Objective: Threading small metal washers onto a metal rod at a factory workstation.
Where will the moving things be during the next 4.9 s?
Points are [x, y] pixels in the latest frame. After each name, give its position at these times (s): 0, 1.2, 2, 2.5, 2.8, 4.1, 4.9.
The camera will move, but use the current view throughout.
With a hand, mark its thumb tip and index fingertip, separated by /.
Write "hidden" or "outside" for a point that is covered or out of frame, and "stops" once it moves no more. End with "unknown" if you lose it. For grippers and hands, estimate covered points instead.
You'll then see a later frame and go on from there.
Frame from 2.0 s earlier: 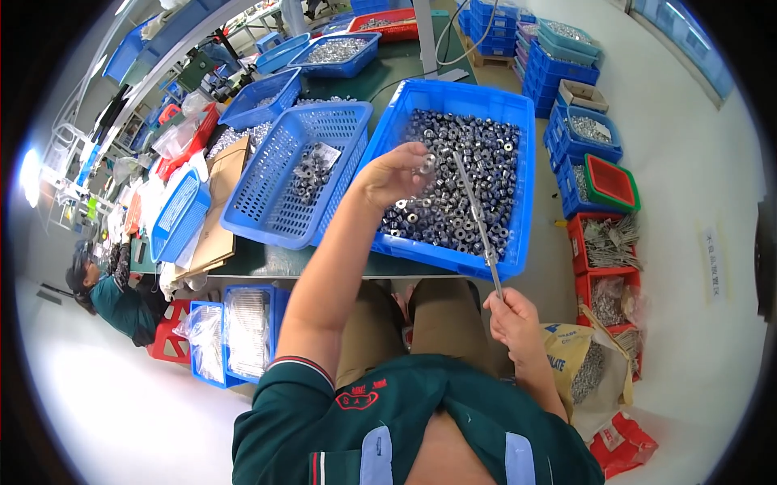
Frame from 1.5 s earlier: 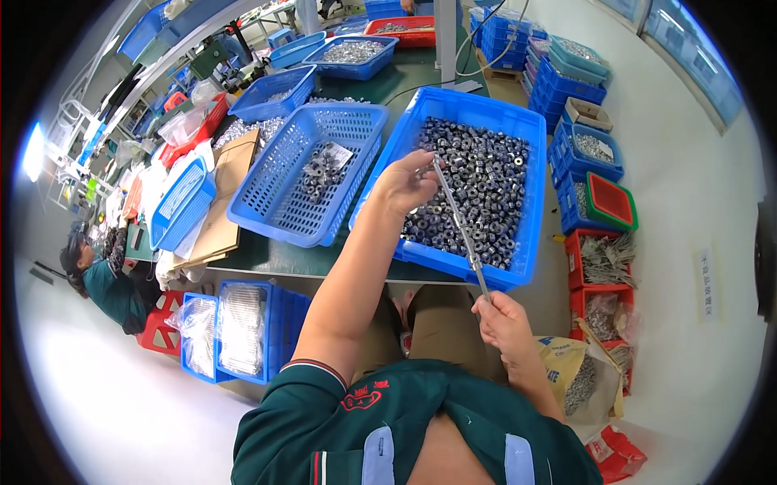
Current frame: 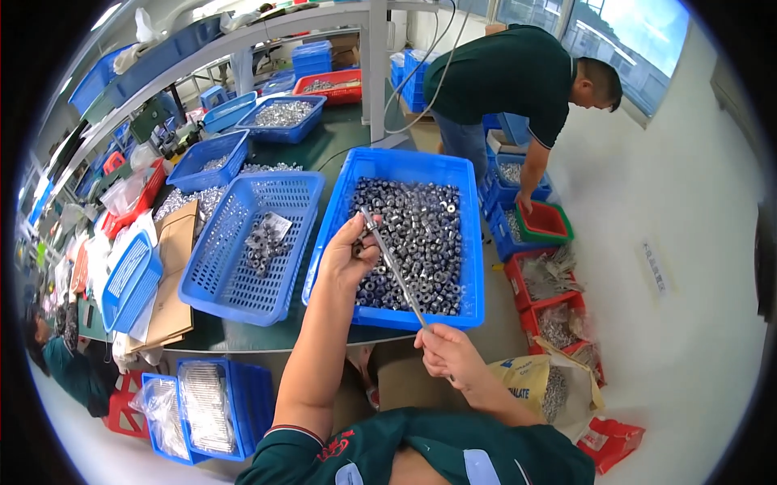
left hand: [357, 213]/[368, 217] [364, 209]/[379, 215] [378, 217]/[393, 222] [358, 205]/[374, 214] [361, 205]/[376, 214] [357, 207]/[364, 201] [359, 209]/[372, 210]
right hand: [428, 333]/[422, 346] [433, 337]/[427, 348] [434, 322]/[428, 339] [429, 343]/[427, 355] [435, 343]/[432, 356] stops

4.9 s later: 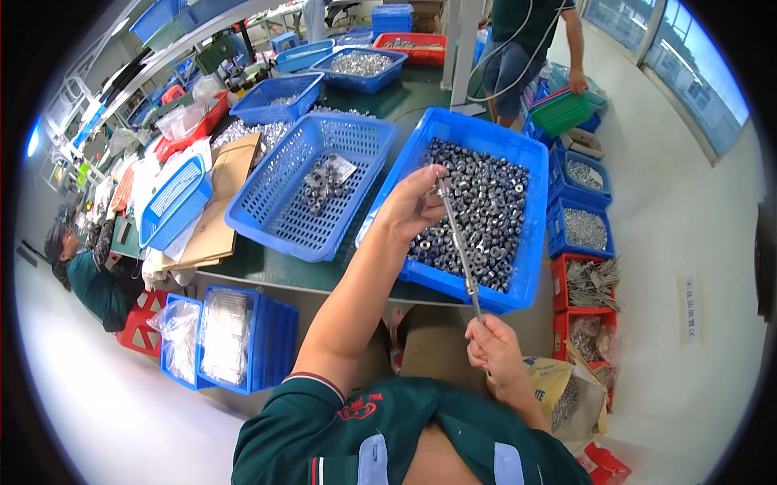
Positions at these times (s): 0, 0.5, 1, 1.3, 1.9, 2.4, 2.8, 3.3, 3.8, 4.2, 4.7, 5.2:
thin metal rod: [467, 272] [470, 273] [479, 246] [478, 267] [465, 281] [465, 281] [462, 255] [457, 282] [454, 282] [457, 280] [462, 282] [463, 257]
handful of small metal washers: [430, 196] [431, 220] [436, 218] [427, 206] [421, 205] [428, 205] [433, 216] [415, 200] [415, 198] [414, 197] [417, 200] [421, 205]
left hand: [428, 169]/[440, 173] [449, 194]/[454, 198] [447, 182]/[460, 197] [431, 187]/[436, 187] [430, 178]/[438, 176] [435, 181]/[437, 172] [447, 189]/[454, 184] [421, 179]/[420, 169] [424, 175]/[417, 162] [424, 173]/[416, 160] [433, 178]/[428, 161] [412, 171]/[436, 175]
right hand: [477, 325]/[472, 336] [476, 319]/[470, 331] [484, 290]/[477, 305] [489, 312]/[482, 327] [478, 323]/[472, 339] [479, 322]/[474, 338] [473, 291]/[466, 307] [473, 326]/[468, 341] [470, 328]/[466, 343] [473, 326]/[469, 341] [475, 327]/[471, 342] [471, 300]/[465, 315]

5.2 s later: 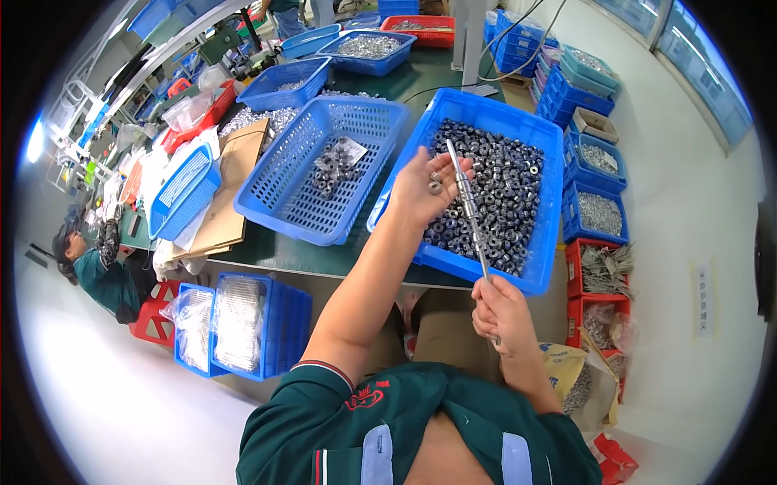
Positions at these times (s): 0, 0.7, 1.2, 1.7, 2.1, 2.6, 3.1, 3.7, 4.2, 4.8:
thin metal rod: [478, 238] [472, 274] [482, 282] [479, 279] [479, 281] [484, 267] [482, 275] [490, 263] [496, 252] [378, 185]
handful of small metal washers: [435, 184] [431, 181] [447, 195] [445, 188] [452, 197] [455, 178] [450, 194] [478, 216] [484, 202] [350, 149]
left hand: [424, 149]/[450, 153] [437, 143]/[445, 136] [466, 160]/[476, 156] [462, 153]/[474, 154] [484, 166]/[494, 170] [445, 138]/[462, 135] [463, 155]/[478, 152] [475, 171]/[494, 174] [470, 168]/[494, 179] [378, 159]/[394, 172]
right hand: [487, 282]/[480, 298] [496, 321]/[491, 338] [505, 324]/[498, 342] [499, 321]/[492, 339] [494, 319]/[486, 336] [499, 314]/[490, 329] [501, 320]/[494, 336] [500, 308]/[491, 322] [505, 290]/[495, 306] [379, 196]/[381, 205]

